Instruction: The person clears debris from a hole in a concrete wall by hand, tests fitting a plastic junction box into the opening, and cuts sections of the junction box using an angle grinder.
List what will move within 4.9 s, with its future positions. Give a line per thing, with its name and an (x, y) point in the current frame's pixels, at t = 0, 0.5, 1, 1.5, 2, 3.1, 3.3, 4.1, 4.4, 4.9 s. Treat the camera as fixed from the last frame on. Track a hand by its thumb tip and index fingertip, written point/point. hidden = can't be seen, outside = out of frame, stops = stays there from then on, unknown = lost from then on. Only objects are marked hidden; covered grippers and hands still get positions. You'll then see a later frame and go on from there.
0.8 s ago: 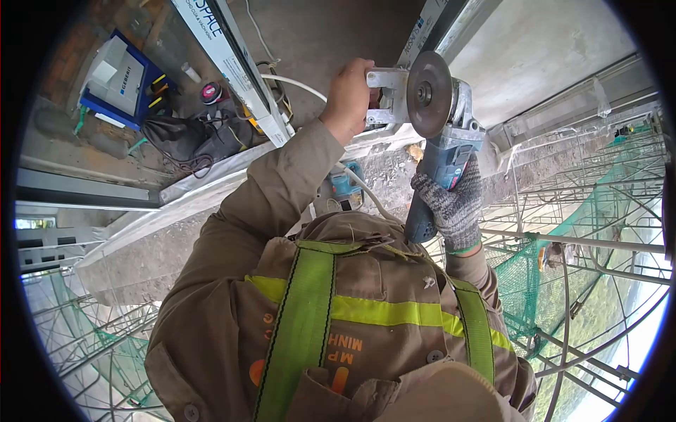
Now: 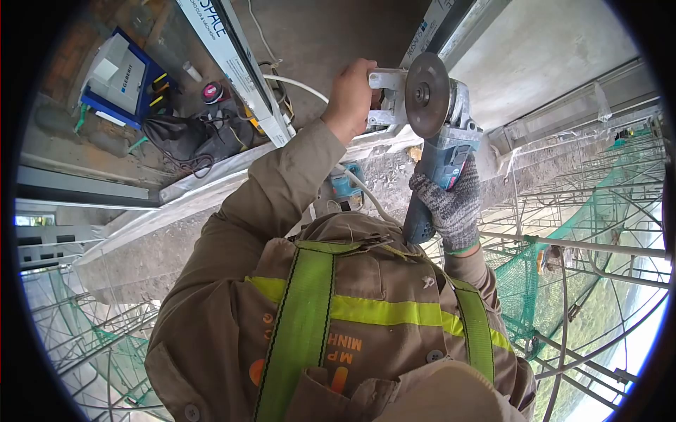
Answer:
white plastic junction box: (389, 96) (389, 97) (391, 109) (392, 113) (394, 110) (393, 96) (392, 92) (388, 88) stops
left hand: (364, 61)/(376, 63) (366, 62)/(378, 64) (368, 80)/(377, 77) (374, 95)/(380, 84) (376, 90)/(381, 80) (372, 58)/(385, 59) (371, 57)/(384, 59) (368, 54)/(378, 58) (368, 53)/(381, 57) (371, 58)/(386, 62)

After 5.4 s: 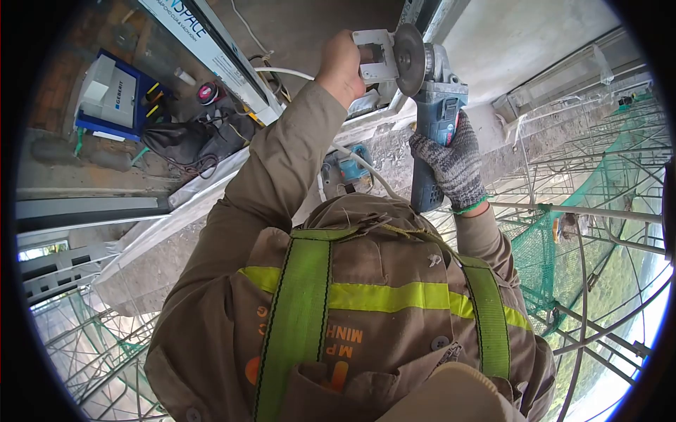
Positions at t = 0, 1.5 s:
white plastic junction box: (376, 56) (286, 79)
blue angle grinder: (435, 113) (469, 149)
left hand: (352, 31)/(370, 32) (266, 59)/(273, 63)
right hand: (416, 142)/(433, 114) (491, 156)/(465, 150)

